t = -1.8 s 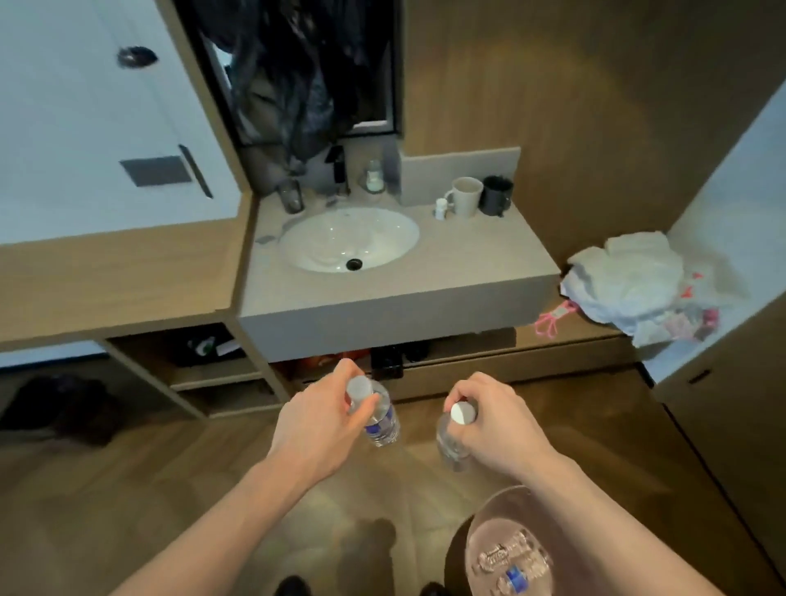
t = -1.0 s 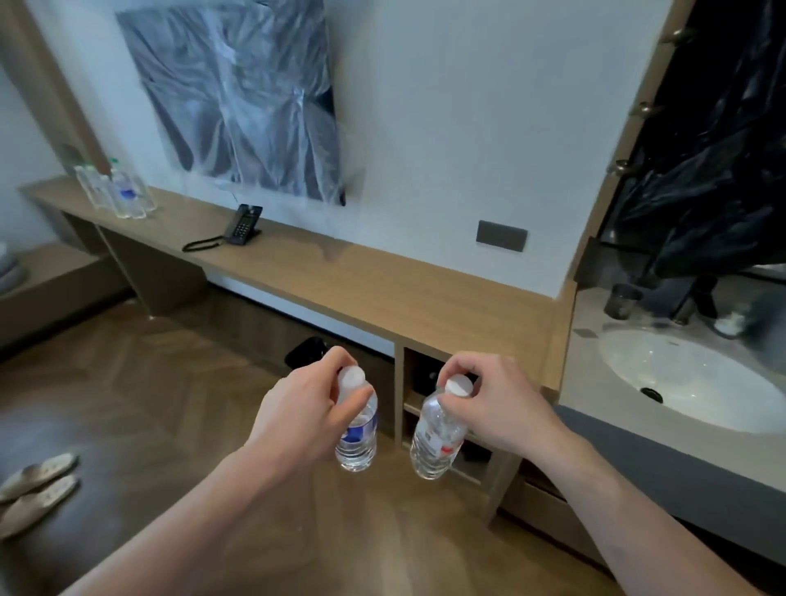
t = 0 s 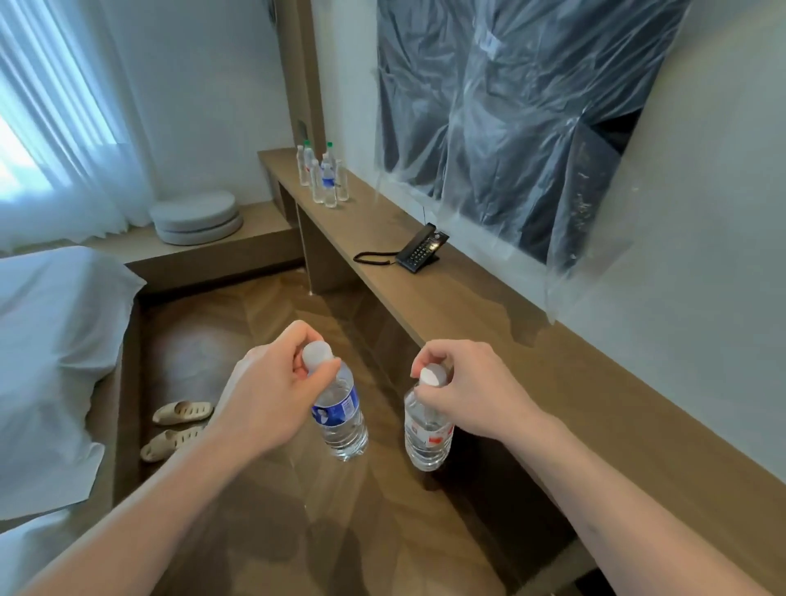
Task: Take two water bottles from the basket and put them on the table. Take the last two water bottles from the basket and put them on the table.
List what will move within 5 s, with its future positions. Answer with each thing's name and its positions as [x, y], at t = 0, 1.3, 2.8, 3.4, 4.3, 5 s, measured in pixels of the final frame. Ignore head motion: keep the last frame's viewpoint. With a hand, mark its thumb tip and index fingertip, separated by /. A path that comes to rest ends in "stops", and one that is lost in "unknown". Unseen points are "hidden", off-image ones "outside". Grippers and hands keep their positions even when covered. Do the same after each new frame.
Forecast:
water bottle with blue picture label: [336, 409] [270, 186] [319, 165] [334, 167] [313, 131] hidden
water bottle with red and white label: [429, 424] [312, 199] [335, 174] [340, 174] hidden hidden
left hand: [335, 359]/[320, 359] [273, 170]/[267, 169] [327, 162]/[324, 161] [341, 169]/[340, 167] [321, 138]/[332, 135] [266, 158]/[282, 153]
right hand: [422, 389]/[418, 383] [309, 184]/[312, 179] [338, 172]/[338, 169] [342, 173]/[342, 171] [320, 152]/[336, 146] [242, 174]/[252, 165]

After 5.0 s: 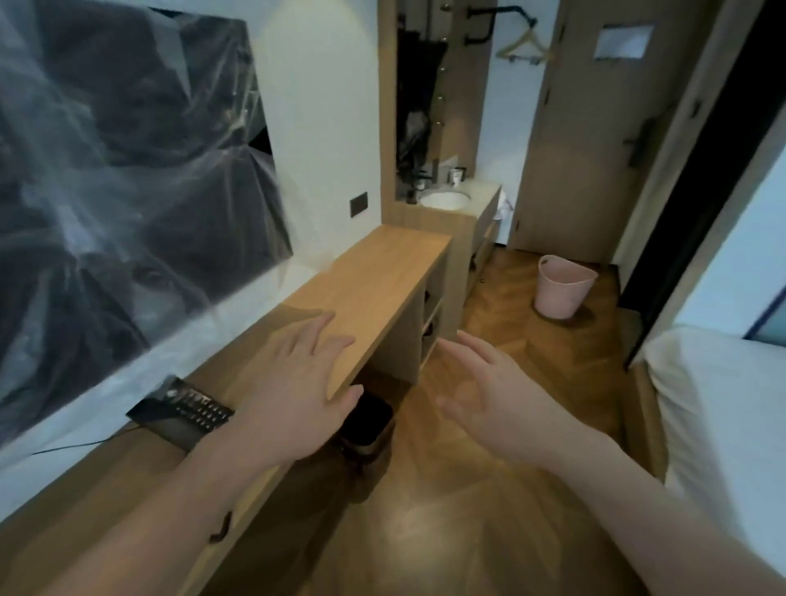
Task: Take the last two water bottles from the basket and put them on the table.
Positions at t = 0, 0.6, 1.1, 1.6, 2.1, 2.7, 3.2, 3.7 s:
left hand: [365, 380]/[358, 330] [491, 294]/[485, 264] [496, 255]/[493, 235] [558, 235]/[551, 221] [556, 215]/[548, 202] [571, 203]/[570, 193] [587, 200]/[579, 190] [586, 202]/[579, 195]
right hand: [436, 395]/[439, 331] [538, 311]/[548, 275] [533, 269]/[543, 248] [595, 245]/[601, 229] [587, 218]/[588, 207] [602, 206]/[611, 198] [614, 200]/[620, 194] [608, 199]/[612, 194]

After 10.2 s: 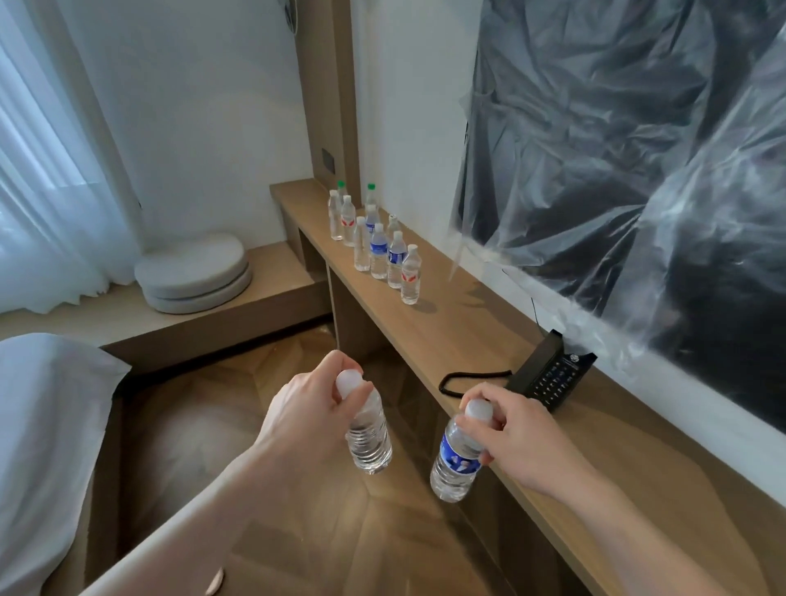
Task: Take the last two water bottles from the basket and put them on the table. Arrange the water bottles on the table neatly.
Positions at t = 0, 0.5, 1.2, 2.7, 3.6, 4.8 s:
clear unlabeled water bottle with white cap: [366, 428] [331, 314] [369, 269] [381, 265] stops
water bottle with blue picture label: [461, 453] [405, 330] [401, 283] [415, 286] stops
clear water bottle with green cap: [341, 194] [341, 194] [341, 194] [341, 194] [341, 199] [379, 193]
clear water bottle with green cap: [371, 199] [371, 199] [371, 199] [371, 199] [367, 202] [387, 198]
left hand: [365, 380]/[355, 377] [332, 270]/[326, 268] [375, 248]/[374, 244] [314, 182]/[321, 172] [345, 189]/[350, 188] [375, 179]/[385, 175]
right hand: [458, 416]/[464, 416] [399, 295]/[403, 296] [398, 255]/[399, 257] [335, 187]/[338, 173] [361, 191]/[372, 184] [386, 179]/[391, 178]

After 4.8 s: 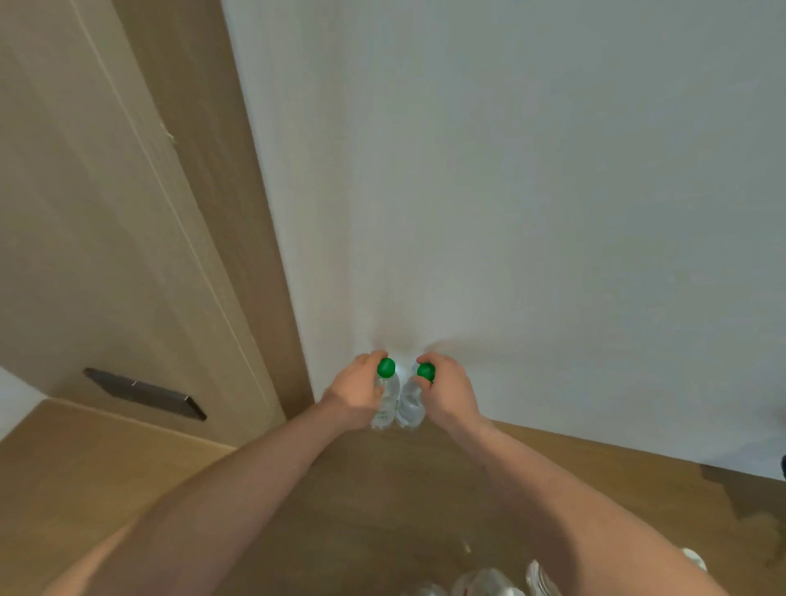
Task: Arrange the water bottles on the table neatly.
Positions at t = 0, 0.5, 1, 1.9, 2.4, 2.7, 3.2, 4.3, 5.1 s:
water bottle with blue text label: [573, 589] [573, 589] [573, 589] [579, 592] [571, 568] [548, 511] [495, 424] [451, 405] [446, 397]
water bottle with blue text label: outside outside outside outside outside outside [637, 475] [482, 411] [485, 409]
left hand: [378, 387]/[382, 356] [387, 546]/[388, 506] outside/[455, 586] outside/[631, 567] [598, 557]/[602, 533] [589, 501]/[571, 472] [521, 402]/[519, 385] [468, 378]/[466, 359] outside/[673, 558]
right hand: [423, 381]/[420, 362] [529, 558]/[518, 519] outside outside outside outside [694, 453]/[686, 431] [499, 393]/[494, 370] outside

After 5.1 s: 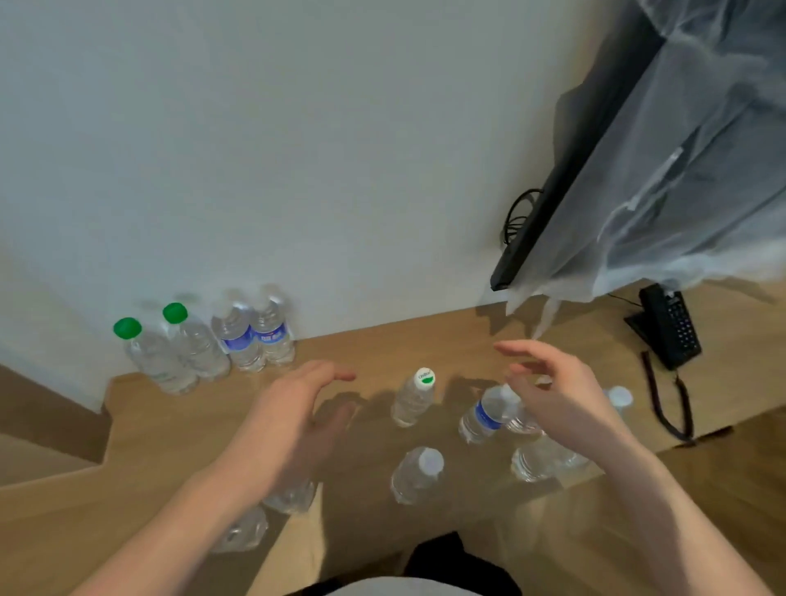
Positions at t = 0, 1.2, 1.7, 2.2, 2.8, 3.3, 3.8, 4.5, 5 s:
water bottle with blue picture label: [489, 414] [502, 411] [507, 316] [355, 311] [313, 323] [312, 324] stops
water bottle with blue picture label: [613, 401] [607, 410] [620, 323] [465, 302] [367, 312] [344, 313] [349, 315] [347, 327] [347, 327]
left hand: [353, 404]/[357, 373] [513, 396]/[512, 379] [509, 289]/[497, 277] [351, 283]/[347, 269] [299, 306]/[311, 287] [300, 309]/[313, 284] [294, 317]/[302, 294] [206, 518]/[196, 484] [219, 507]/[212, 489]
right hand: [508, 368]/[494, 342] [612, 402]/[617, 386] [623, 323]/[621, 300] [466, 283]/[460, 269] [364, 297]/[361, 285] [340, 296]/[343, 288] [363, 305]/[354, 276] [308, 485]/[279, 442] [359, 547]/[334, 468]

